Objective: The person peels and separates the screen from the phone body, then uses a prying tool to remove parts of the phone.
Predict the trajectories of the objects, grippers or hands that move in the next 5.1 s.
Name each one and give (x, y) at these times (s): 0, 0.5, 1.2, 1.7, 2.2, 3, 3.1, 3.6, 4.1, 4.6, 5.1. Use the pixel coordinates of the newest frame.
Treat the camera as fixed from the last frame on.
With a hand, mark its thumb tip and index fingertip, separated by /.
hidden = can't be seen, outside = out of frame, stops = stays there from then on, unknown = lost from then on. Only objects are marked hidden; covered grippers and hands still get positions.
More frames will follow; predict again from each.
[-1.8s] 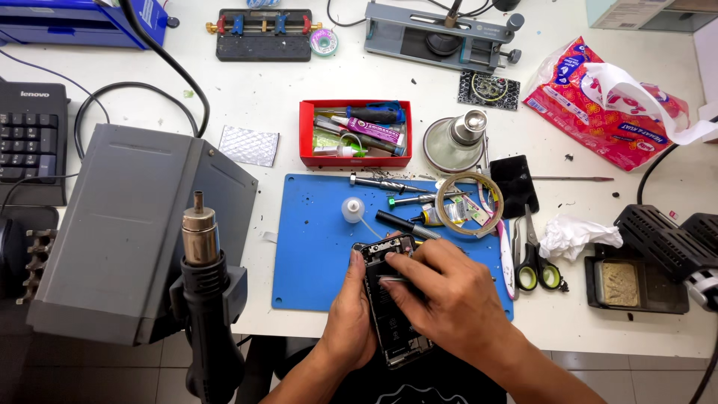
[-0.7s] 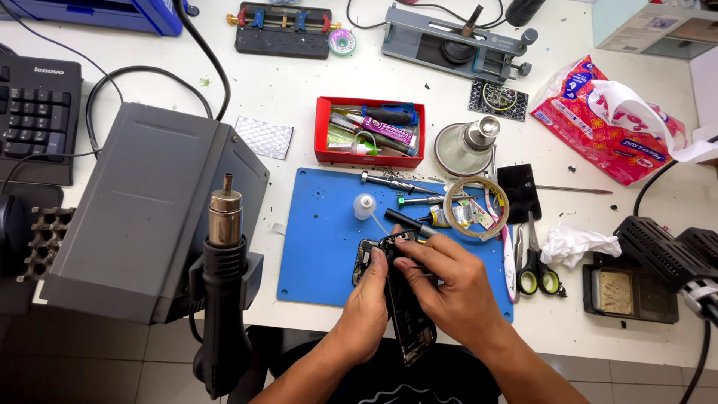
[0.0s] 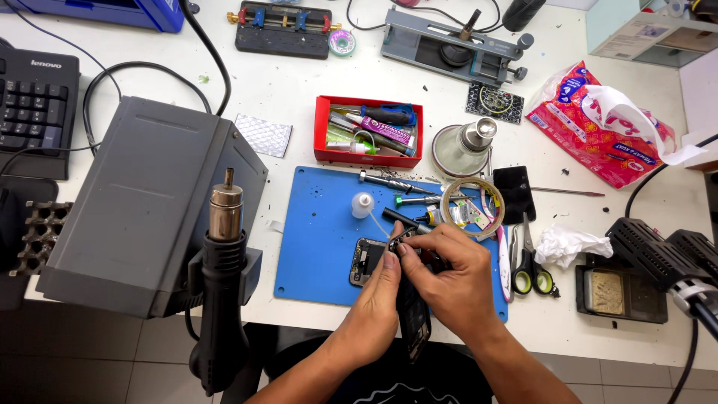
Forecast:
opened black phone body with exposed battery: (411, 301) (414, 295) (400, 296) (399, 294) (400, 288) (404, 289) (403, 289) (402, 285) (400, 286) stops
metal tweezers: hidden hidden (415, 290) (400, 290) hidden hidden hidden (418, 291) (424, 291) (438, 279) (431, 276)
left hand: (390, 255)/(399, 226) (393, 256)/(404, 226) (369, 245)/(407, 223) (369, 248)/(405, 223) (364, 244)/(403, 225) (384, 255)/(402, 224) (387, 256)/(401, 222) (385, 257)/(399, 222) (383, 258)/(396, 222) (369, 256)/(395, 220) (371, 255)/(398, 220)
right hand: (401, 247)/(401, 247) (405, 248)/(406, 246) (401, 262)/(402, 248) (389, 271)/(385, 241) (417, 248)/(426, 230) (401, 248)/(409, 242) (400, 249)/(407, 245) (397, 253)/(400, 244) (396, 252)/(399, 247) (398, 249)/(404, 243) (388, 248)/(392, 239)

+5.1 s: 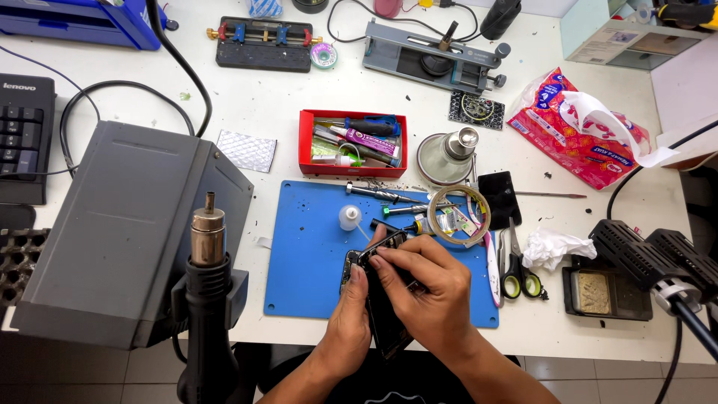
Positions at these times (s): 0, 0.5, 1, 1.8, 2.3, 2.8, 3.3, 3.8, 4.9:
metal tweezers: (417, 286) (412, 278) (416, 283) (422, 291) (414, 270) (406, 251) (404, 249) (403, 252) (419, 247)
left hand: (357, 267)/(384, 230) (357, 270)/(375, 232) (363, 274)/(376, 232) (347, 272)/(372, 234) (330, 261)/(365, 229) (332, 262)/(368, 232) (343, 266)/(370, 232) (331, 261)/(368, 230) (341, 254)/(381, 233)
right hand: (375, 259)/(377, 251) (369, 260)/(373, 250) (373, 263)/(375, 260) (373, 272)/(380, 262) (391, 274)/(400, 243) (407, 257)/(404, 237) (403, 258)/(402, 238) (401, 257)/(400, 241) (414, 254)/(410, 238)

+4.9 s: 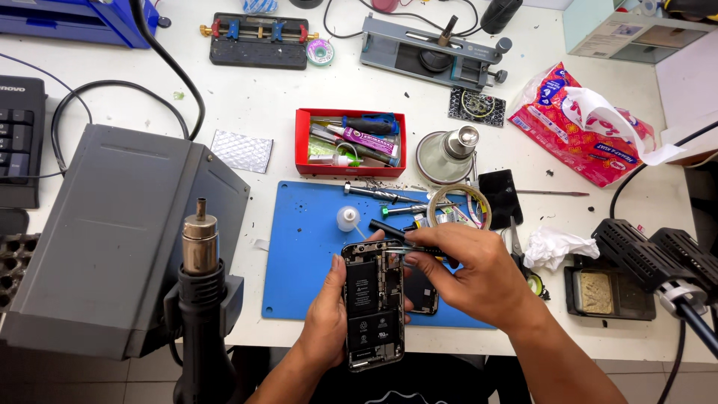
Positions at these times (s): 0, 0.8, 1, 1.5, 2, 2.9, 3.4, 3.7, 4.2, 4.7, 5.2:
opened black phone body with exposed battery: (374, 305) (383, 294) (379, 286) (380, 289) (377, 293) (372, 288) (377, 292) (376, 300) (374, 310) stops
metal tweezers: (417, 249) (401, 251) (408, 254) (371, 251) (360, 250) (361, 252) (370, 255) (377, 256) hidden hidden hidden
left hand: (338, 256)/(379, 234) (341, 263)/(351, 220) (327, 261)/(343, 214) (333, 266)/(349, 217) (335, 272)/(345, 223) (334, 277)/(345, 223) (337, 283)/(350, 225) (329, 281)/(353, 229) (332, 280)/(361, 234) stops
right hand: (412, 257)/(408, 240) (378, 263)/(379, 228) (398, 256)/(389, 225) (382, 260)/(376, 237) (371, 263)/(364, 246) (376, 271)/(371, 257) (382, 268)/(378, 251) (387, 265)/(383, 245) (402, 270)/(381, 236) (399, 271)/(381, 238) (404, 253)/(390, 243)

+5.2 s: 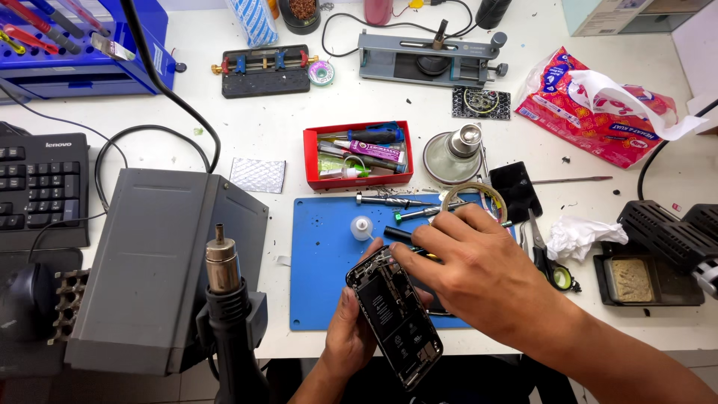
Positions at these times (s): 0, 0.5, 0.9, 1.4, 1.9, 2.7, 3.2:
metal tweezers: hidden (428, 270) (416, 262) (417, 241) (411, 254) (413, 258) (402, 264)
left hand: (349, 290)/(378, 243) (341, 283)/(378, 244) (339, 279)/(382, 246) (341, 263)/(389, 240) (352, 260)/(412, 254) (375, 271)/(393, 236) (376, 273)/(410, 260)
right hand: (415, 257)/(400, 249) (400, 271)/(390, 233) (395, 267)/(382, 251) (399, 248)/(386, 235) (398, 259)/(369, 245) (396, 270)/(385, 257) (395, 272)/(388, 266)

